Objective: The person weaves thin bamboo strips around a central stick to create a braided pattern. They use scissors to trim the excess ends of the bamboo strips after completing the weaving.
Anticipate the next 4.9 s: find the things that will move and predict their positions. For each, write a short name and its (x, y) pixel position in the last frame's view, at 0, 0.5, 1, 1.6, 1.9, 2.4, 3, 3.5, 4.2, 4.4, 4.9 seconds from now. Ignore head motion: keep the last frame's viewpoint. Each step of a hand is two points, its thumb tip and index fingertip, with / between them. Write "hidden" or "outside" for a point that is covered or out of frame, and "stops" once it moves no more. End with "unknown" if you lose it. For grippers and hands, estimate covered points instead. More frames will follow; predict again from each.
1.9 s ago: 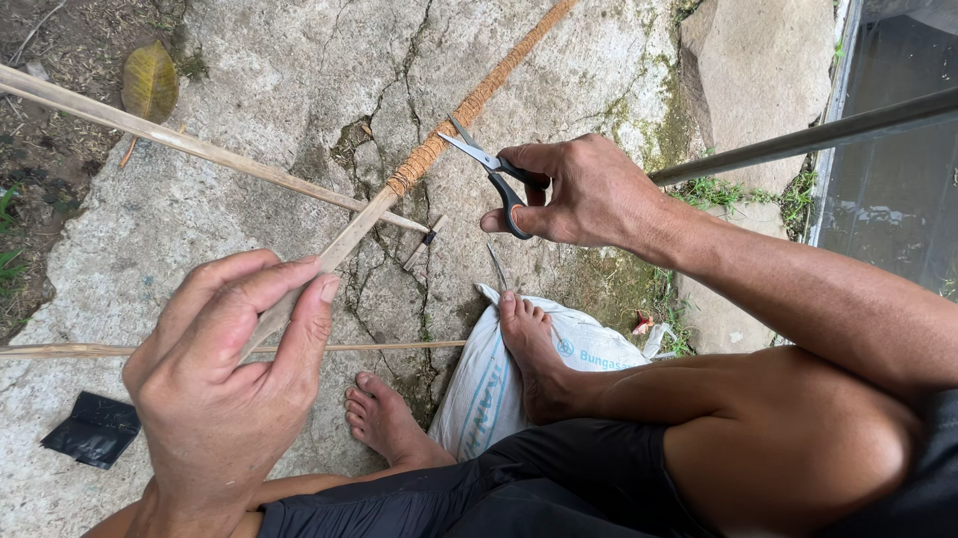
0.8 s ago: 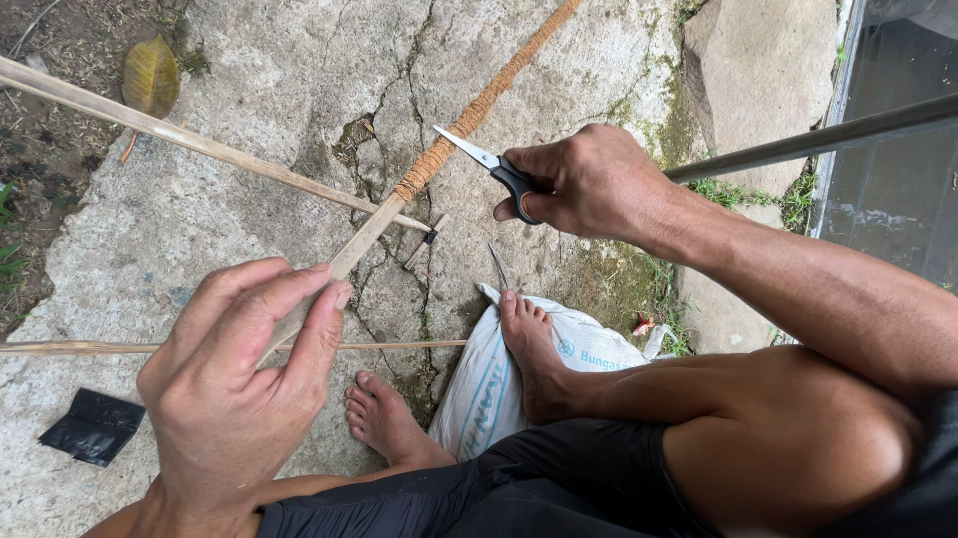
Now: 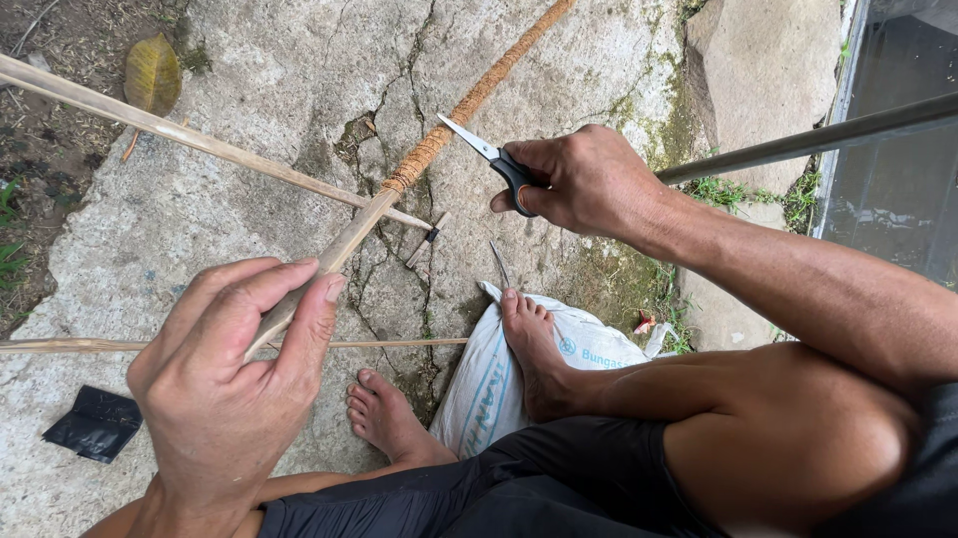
black-handled scissors: (498, 158) (507, 155) (484, 163) (487, 157) (494, 152) (489, 169) (522, 125) (528, 116) (530, 119) (523, 131) (537, 116)
left hand: (331, 281)/(306, 265) (309, 272)/(290, 262) (313, 279)/(297, 265) (316, 281)/(299, 267) (310, 285)/(297, 270) (313, 282)/(294, 265) (329, 299)/(314, 275) (335, 313)/(327, 278) (342, 324)/(343, 285) (342, 326)/(346, 286) (338, 333)/(351, 289)
right hand: (508, 203)/(504, 166) (495, 220)/(525, 168) (481, 223)/(515, 181) (497, 211)/(503, 166) (497, 213)/(508, 153) (503, 206)/(497, 160) (523, 186)/(536, 130) (536, 172)/(540, 135) (537, 176)/(539, 126) (533, 177)/(531, 135) (547, 167)/(546, 127)

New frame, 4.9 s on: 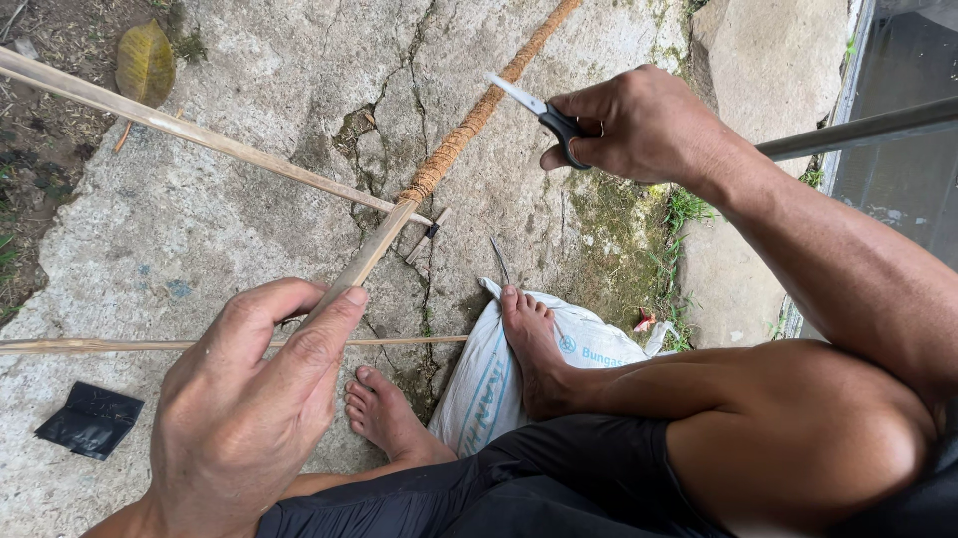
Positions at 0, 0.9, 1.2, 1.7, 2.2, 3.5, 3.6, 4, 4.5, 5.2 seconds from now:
black-handled scissors: (545, 112) (537, 126) (539, 118) (534, 135) (537, 146) (541, 135) (539, 142) (537, 150) (535, 145) (570, 113)
bamboo stick with braided wrapping: (451, 148) (459, 151) (460, 151) (462, 151) (463, 160) stops
left hand: (342, 332)/(356, 287) (337, 346)/(363, 297) (338, 342)/(362, 297) (330, 344)/(361, 300) (338, 340)/(358, 305) (349, 348)/(366, 306) (355, 352)/(366, 308) (363, 351)/(373, 308) (357, 345)/(367, 306) (348, 336)/(360, 306)
right hand: (554, 164)/(554, 123) (549, 177)/(548, 137) (546, 181)/(549, 125) (553, 192)/(548, 142) (551, 203)/(545, 144) (552, 190)/(554, 154) (555, 197)/(557, 155) (548, 196)/(550, 165) (550, 186)/(541, 153) (565, 169)/(601, 154)

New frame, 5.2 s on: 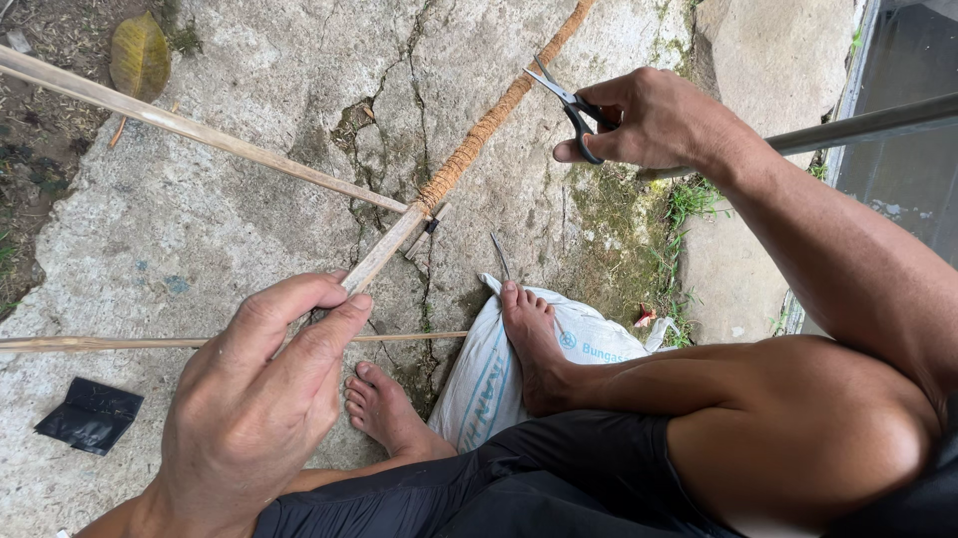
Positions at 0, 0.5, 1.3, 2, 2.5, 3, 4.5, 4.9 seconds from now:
black-handled scissors: (570, 102) (561, 95) (566, 89) (546, 108) (527, 118) (531, 112) (544, 93) (551, 90)
bamboo stick with braided wrapping: (465, 151) (464, 155) (458, 148) (454, 149) (419, 151) (410, 111) (467, 106) (469, 108)
left hand: (346, 331)/(357, 302) (363, 346)/(361, 308) (357, 340)/(365, 303) (353, 333)/(369, 306) (281, 281)/(294, 264) (286, 242)/(287, 223) (271, 295)/(264, 275) (272, 294)/(272, 274)
right hand: (566, 159)/(602, 144) (566, 136)/(574, 111) (567, 146)/(579, 110) (557, 160)/(559, 114) (526, 163)/(545, 153) (522, 157)/(547, 151) (548, 139)/(551, 113) (548, 140)/(556, 102)

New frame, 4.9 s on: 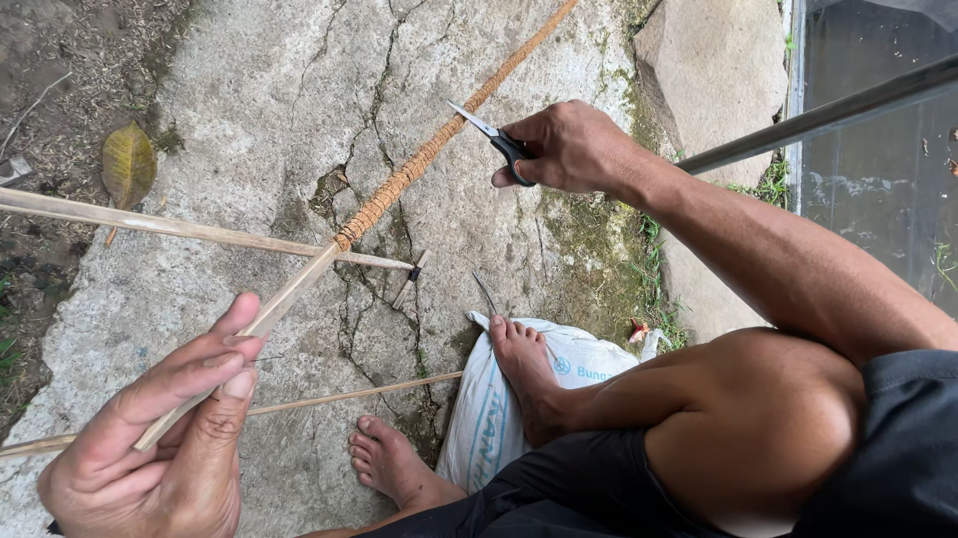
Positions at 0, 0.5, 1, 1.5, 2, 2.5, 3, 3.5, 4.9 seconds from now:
black-handled scissors: (497, 138) (493, 139) (497, 154) (487, 155) (483, 164) (491, 154) (569, 39) hidden (526, 134)
bamboo stick with braided wrapping: (406, 175) (401, 176) (404, 193) (399, 179) (398, 185) (387, 178) (386, 146) (486, 82) (445, 206)
left hand: (236, 369)/(234, 352) (236, 362)/(235, 348) (239, 370)/(242, 362) (237, 356)/(234, 342) (231, 355)/(225, 342) (202, 353)/(194, 335) (134, 369)/(109, 390) (262, 324)/(236, 240) (455, 266)/(441, 204)
right hand: (500, 183)/(505, 147) (499, 186)/(499, 150) (512, 196)/(514, 167) (495, 207)/(496, 160) (486, 210)/(490, 166) (495, 188)/(517, 182) (543, 35)/(538, 50) outside (546, 185)/(529, 104)

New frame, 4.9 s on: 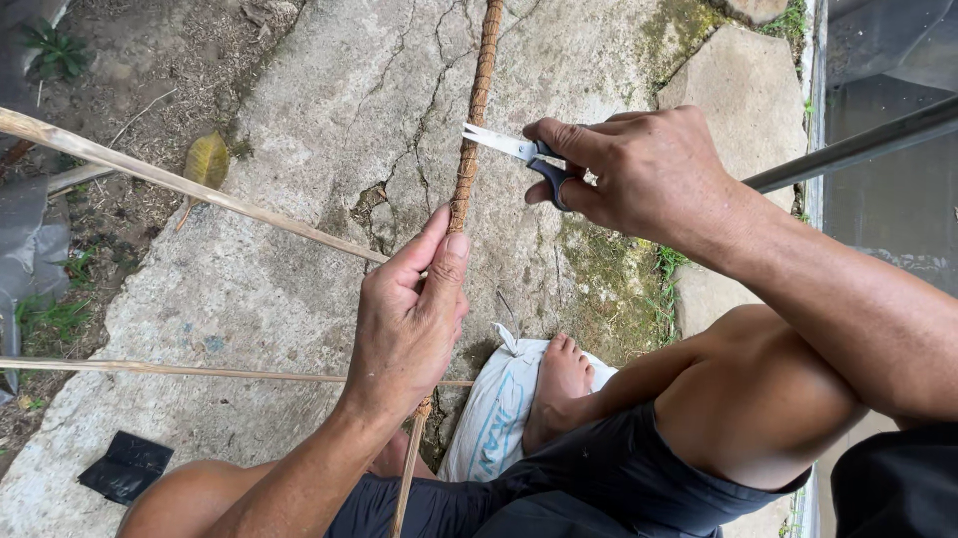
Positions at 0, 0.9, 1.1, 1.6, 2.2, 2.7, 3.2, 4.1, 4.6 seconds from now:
black-handled scissors: (531, 154) (517, 155) (518, 133) (531, 99) (538, 106) (535, 96) (535, 88) (556, 70) (560, 72)
bamboo stick with braided wrapping: (461, 202) (442, 211) (440, 213) (445, 209) (438, 211) (446, 215) (440, 212) (446, 206) (454, 216)
left hand: (465, 246)/(459, 203) (428, 262)/(459, 231) (418, 263)/(458, 228) (422, 279)/(454, 236) (421, 287)/(435, 239) (445, 298)/(431, 249) (441, 299)/(424, 246) (438, 307)/(429, 252) (446, 313)/(430, 258)
right hand: (546, 196)/(535, 130) (527, 186)/(519, 129) (520, 193)/(527, 114) (522, 169)/(537, 81) (546, 141)/(538, 88) (534, 134)/(545, 87) (537, 142)/(552, 77) (532, 147)/(564, 59) (546, 132)/(566, 69)

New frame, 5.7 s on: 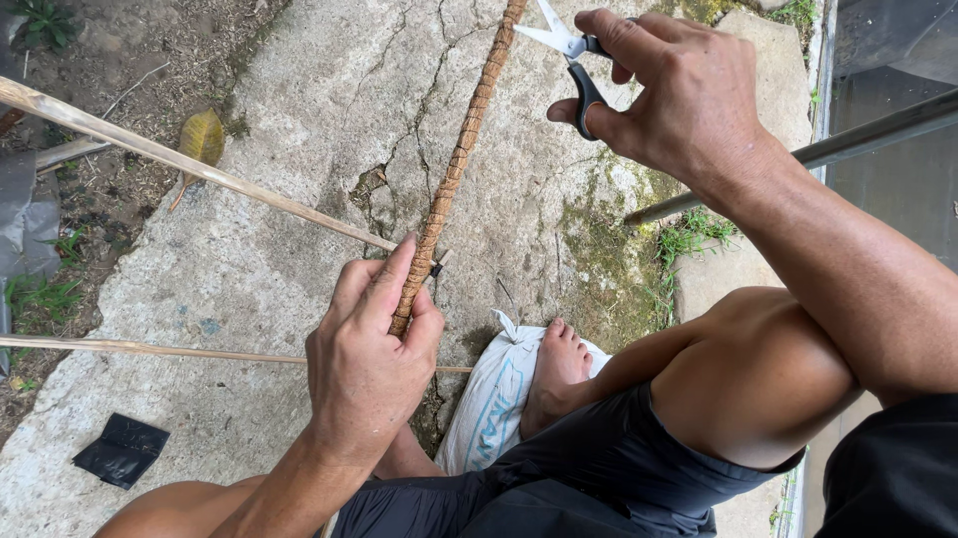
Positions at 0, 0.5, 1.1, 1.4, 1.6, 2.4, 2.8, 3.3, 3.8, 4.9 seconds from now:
black-handled scissors: (573, 48) (569, 51) (556, 76) (559, 78) (549, 80) (551, 78) (557, 83) (570, 64) (587, 36) (591, 30)
bamboo stick with braided wrapping: (445, 194) (448, 195) (456, 204) (454, 205) (452, 205) (452, 207) (450, 201) (463, 199) (456, 205) (461, 213)
left hand: (426, 297)/(407, 237) (424, 293)/(415, 239) (442, 305)/(431, 249) (440, 304)/(428, 252) (442, 306)/(427, 252) (448, 304)/(429, 242) (441, 298)/(426, 244) (439, 303)/(436, 251) (412, 293)/(430, 245) (413, 298)/(432, 249)
right hand: (562, 107)/(587, 26) (566, 106)/(594, 66) (549, 145)/(567, 60) (559, 114)/(567, 66) (552, 136)/(565, 65) (548, 125)/(559, 61) (558, 121)/(562, 76) (557, 105)/(578, 73) (558, 107)/(600, 63) (570, 93)/(602, 32)

